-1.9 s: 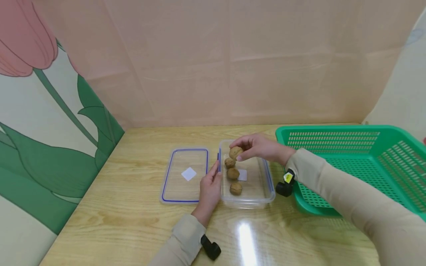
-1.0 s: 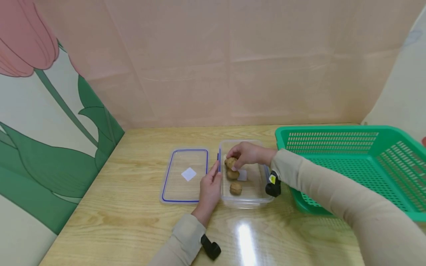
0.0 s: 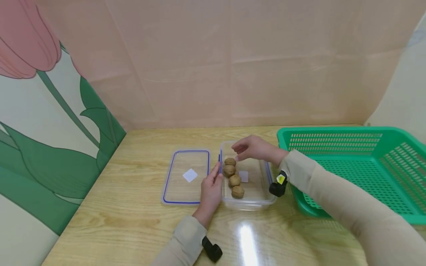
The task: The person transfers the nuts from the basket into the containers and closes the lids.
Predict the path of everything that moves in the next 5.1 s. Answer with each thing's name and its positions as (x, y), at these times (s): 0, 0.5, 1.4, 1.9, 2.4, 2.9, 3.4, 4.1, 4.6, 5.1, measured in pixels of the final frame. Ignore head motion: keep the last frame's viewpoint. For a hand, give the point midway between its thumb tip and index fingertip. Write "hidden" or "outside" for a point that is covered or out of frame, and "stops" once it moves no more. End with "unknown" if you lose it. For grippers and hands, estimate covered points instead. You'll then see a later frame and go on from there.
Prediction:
brown walnut: hidden hidden (301, 169) (301, 169) (301, 169) (301, 169) (302, 169) (304, 161) (303, 153) (304, 143)
right hand: (241, 153) (259, 141) (294, 140) (304, 152) (306, 160) (306, 166) (308, 167) (309, 159) (309, 152) (309, 142)

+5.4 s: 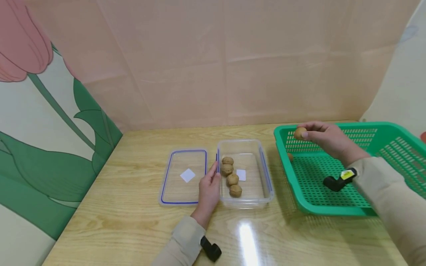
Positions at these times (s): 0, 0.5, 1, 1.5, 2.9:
brown walnut: (300, 133) (292, 130) (272, 131) (244, 140) (227, 169)
right hand: (306, 132) (300, 127) (280, 129) (252, 138) (233, 169)

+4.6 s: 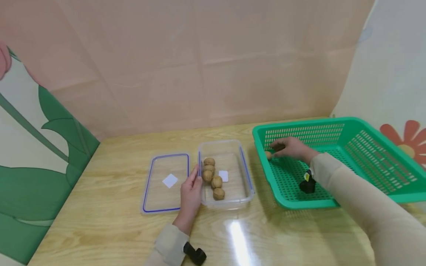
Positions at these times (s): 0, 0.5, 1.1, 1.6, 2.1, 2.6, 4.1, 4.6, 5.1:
small brown walnut: (268, 156) (268, 156) (269, 153) (270, 141) (265, 129) (246, 131) (213, 176) (214, 176) (226, 164)
right hand: (279, 152) (275, 155) (276, 153) (278, 141) (273, 129) (255, 132) (221, 176) (221, 173) (214, 146)

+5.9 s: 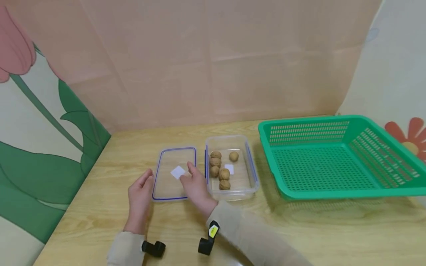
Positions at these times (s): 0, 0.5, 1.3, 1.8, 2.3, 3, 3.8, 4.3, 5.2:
clear plastic lid with blue rim: (175, 173) (175, 173) (163, 173) (184, 156) (221, 148) (230, 132) (230, 153) (226, 167) (231, 166)
left hand: (158, 173) (156, 176) (146, 176) (165, 159) (201, 153) (208, 149) (201, 158) (205, 164) (212, 169)
right hand: (193, 168) (200, 172) (196, 172) (216, 157) (255, 150) (268, 144) (266, 150) (264, 169) (265, 168)

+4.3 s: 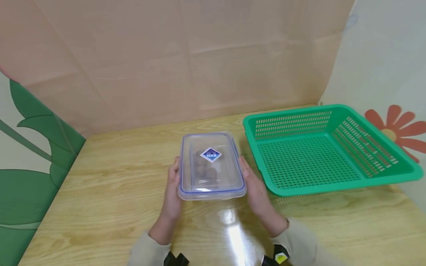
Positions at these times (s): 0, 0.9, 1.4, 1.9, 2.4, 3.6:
left hand: (188, 163) (197, 168) (198, 169) (195, 169) (194, 169) (200, 169)

